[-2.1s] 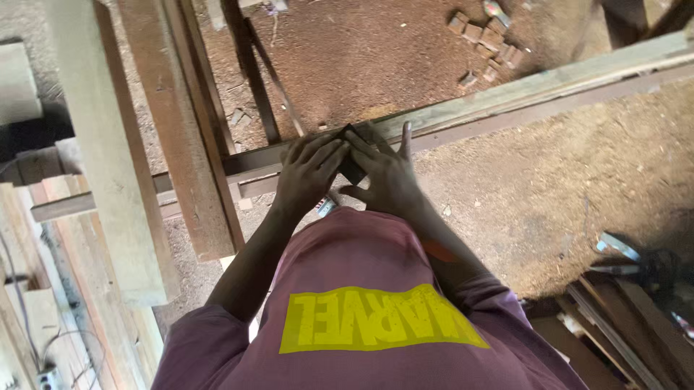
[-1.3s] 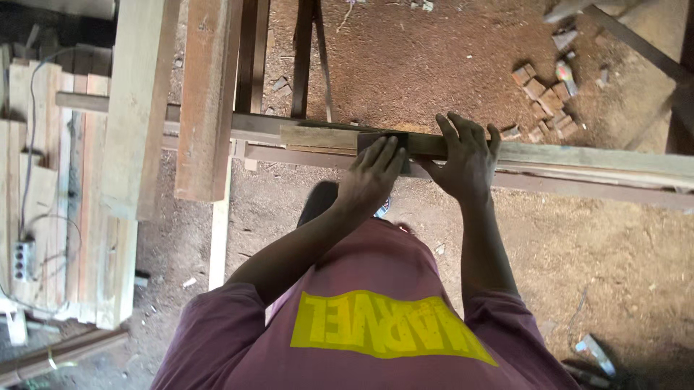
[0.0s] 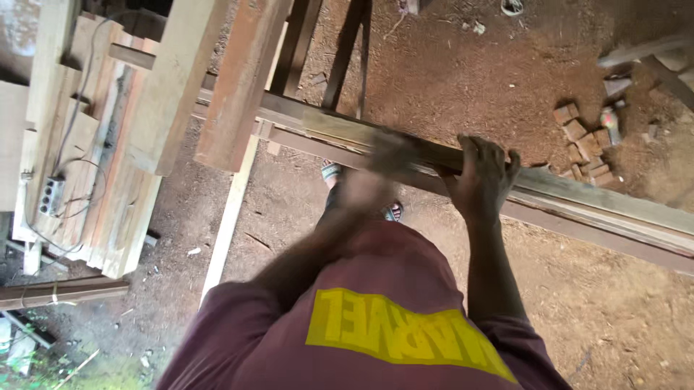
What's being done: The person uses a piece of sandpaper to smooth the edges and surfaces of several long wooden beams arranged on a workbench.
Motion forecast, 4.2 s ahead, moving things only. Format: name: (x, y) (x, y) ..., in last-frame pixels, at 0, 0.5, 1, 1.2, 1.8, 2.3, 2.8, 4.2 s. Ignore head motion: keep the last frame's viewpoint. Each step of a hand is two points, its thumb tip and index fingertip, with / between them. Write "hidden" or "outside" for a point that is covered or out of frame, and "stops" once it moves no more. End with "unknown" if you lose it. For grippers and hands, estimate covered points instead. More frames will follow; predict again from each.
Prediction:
dark sandpaper sheet: (390, 149) (380, 140) (329, 127) (378, 141) (286, 95) (450, 142) (572, 146) (581, 248)
long pale grooved wooden beam: (499, 175) (502, 172) (501, 175) (500, 170) (501, 173) (525, 176) (520, 170) (491, 181)
left hand: (380, 169)/(389, 140) (334, 161)/(337, 133) (341, 149)/(341, 117) (362, 159)/(380, 131) (276, 102)/(284, 86) (446, 142)/(447, 139) (433, 156)/(441, 130) (438, 184)/(462, 153)
right hand: (435, 161)/(463, 136) (434, 162)/(465, 146) (438, 161)/(467, 145) (435, 159)/(463, 144) (430, 157)/(461, 137) (446, 154)/(456, 145) (579, 162)/(569, 160) (604, 253)/(601, 232)

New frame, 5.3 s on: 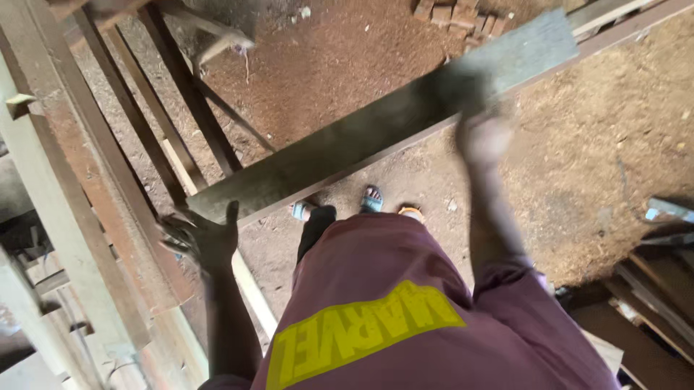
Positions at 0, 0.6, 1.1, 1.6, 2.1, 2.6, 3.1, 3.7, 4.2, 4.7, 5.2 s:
dark sandpaper sheet: (466, 89) (415, 107) (470, 67) (506, 46) (507, 56) (491, 78) (483, 82) (482, 83) (502, 77) (423, 117) (405, 119)
long pale grooved wooden beam: (390, 125) (390, 126) (403, 108) (400, 106) (362, 134) (334, 155) (325, 159) (324, 161) (328, 159) (326, 161) (333, 158)
left hand: (247, 205)/(186, 195) (332, 179)/(293, 136) (347, 169)/(304, 129) (342, 169)/(292, 122) (362, 178)/(331, 115) (351, 176)/(330, 124) (347, 175)/(331, 127) (351, 181)/(331, 130) stops
right hand: (472, 105)/(471, 81) (423, 109)/(426, 90) (463, 73)/(465, 68) (484, 62)/(506, 41) (489, 75)/(496, 56) (480, 80)/(483, 76) (484, 94)/(482, 79) (426, 115)/(435, 94) (462, 105)/(470, 87) (442, 133)/(450, 111) (406, 128)/(415, 101)

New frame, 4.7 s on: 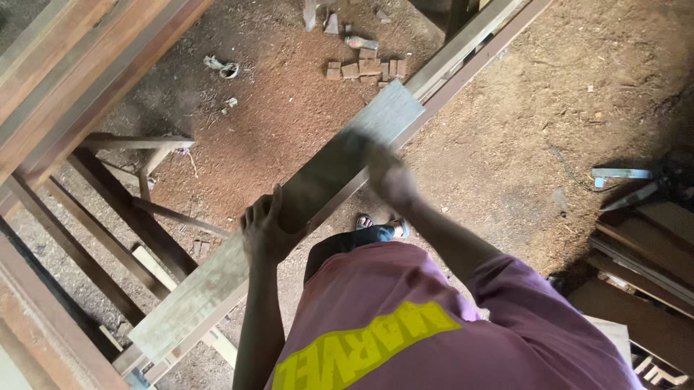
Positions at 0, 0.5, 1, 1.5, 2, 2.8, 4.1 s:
dark sandpaper sheet: (360, 147) (345, 154) (324, 178) (338, 164) (351, 127) (344, 161) (358, 138)
long pale grooved wooden beam: (284, 214) (290, 210) (285, 214) (290, 211) (295, 196) (324, 189) (345, 155)
left hand: (312, 224)/(280, 185) (313, 225)/(282, 184) (316, 222)/(283, 182) (318, 217)/(282, 179) (313, 211)/(277, 172) (281, 262)/(239, 226) (308, 225)/(263, 194)
right hand: (383, 156)/(381, 135) (349, 162)/(348, 137) (347, 173)/(345, 154) (334, 171)/(328, 149) (352, 146)/(348, 123) (340, 166)/(339, 147) (359, 144)/(356, 130)

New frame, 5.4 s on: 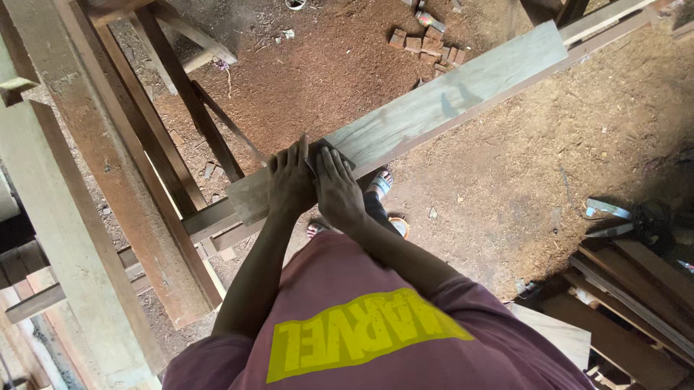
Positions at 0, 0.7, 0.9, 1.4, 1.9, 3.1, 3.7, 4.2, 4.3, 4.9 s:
dark sandpaper sheet: (329, 158) (338, 162) (339, 154) (277, 183) (270, 187) (260, 191) (306, 157) (290, 160) (331, 153) (262, 200)
long pale grooved wooden beam: (396, 126) (410, 115) (406, 117) (396, 122) (399, 118) (401, 115) (398, 114) stops
left hand: (325, 173)/(300, 131) (342, 197)/(332, 146) (348, 175)/(352, 150) (289, 196)/(284, 174) (296, 202)/(282, 178) (283, 198)/(272, 177) (314, 170)/(308, 145) (305, 170)/(297, 148) (335, 167)/(332, 147) (293, 210)/(281, 197)
right hand: (319, 180)/(325, 154) (374, 97)/(391, 75) (368, 102)/(383, 85) (359, 104)/(375, 91) (364, 99)/(379, 89) (362, 102)/(377, 91) (361, 95)/(375, 88) stops

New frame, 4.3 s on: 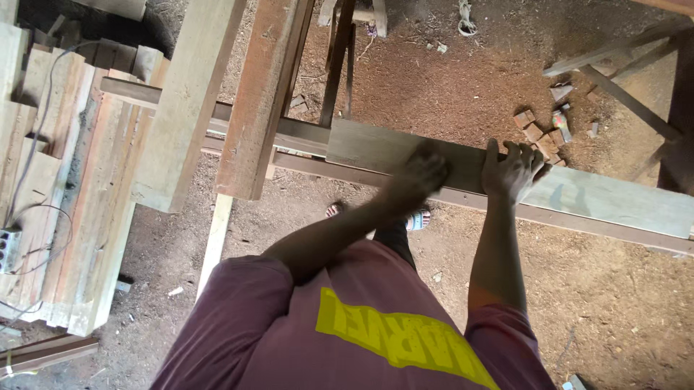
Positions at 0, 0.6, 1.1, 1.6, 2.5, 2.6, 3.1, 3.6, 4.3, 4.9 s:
dark sandpaper sheet: (429, 164) (349, 151) (348, 154) (379, 140) (558, 156) (568, 161) (558, 165) (553, 166) (526, 141) (562, 158)
long pale grooved wooden beam: (505, 178) (504, 176) (506, 179) (522, 186) (504, 172) (487, 170) (467, 170) (452, 167) (443, 162) (463, 165)
left hand: (422, 176)/(436, 160) (363, 179)/(366, 162) (347, 185)/(364, 165) (392, 158)/(401, 151) (450, 176)/(453, 126) (397, 183)/(405, 136) (287, 152)/(270, 129) (305, 134)/(276, 102) (331, 144)/(327, 113) (338, 145)/(331, 112)
right hand: (491, 140)/(505, 144) (492, 140)/(506, 143) (493, 146)/(507, 149) (506, 149)/(522, 151) (550, 161)/(551, 156) (564, 163)/(565, 160) (562, 163)/(555, 164) (559, 166)/(558, 169) (522, 151)/(528, 154) (543, 158)/(552, 146)

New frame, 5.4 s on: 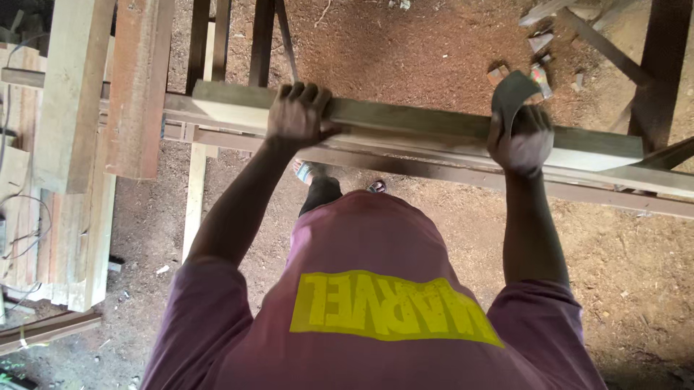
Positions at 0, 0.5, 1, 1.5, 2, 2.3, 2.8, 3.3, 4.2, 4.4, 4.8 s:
dark sandpaper sheet: (513, 100) (483, 76) (492, 98) (481, 77) (494, 92) (505, 95) (496, 84) (450, 113) (383, 129) (340, 130) (404, 132)
long pale grooved wooden beam: (414, 128) (403, 126) (407, 134) (411, 125) (400, 134) (419, 148) (412, 152) (408, 152) (387, 150) stops
left hand: (345, 132)/(319, 101) (354, 147)/(350, 85) (353, 159)/(367, 100) (356, 129)/(366, 103) (350, 136)/(347, 116) (363, 146)/(354, 126) (362, 177)/(364, 126) (358, 177)/(364, 128) (339, 168)/(295, 117) (339, 164)/(294, 118) (334, 160)/(294, 118)
right hand: (497, 111)/(501, 106) (475, 89)/(484, 92) (487, 99)/(491, 97) (474, 86)/(477, 68) (498, 99)/(501, 97) (502, 103)/(508, 100) (500, 96)/(503, 98) (476, 131)/(469, 101) (384, 147)/(394, 124) (343, 137)/(352, 119) (396, 146)/(412, 128)

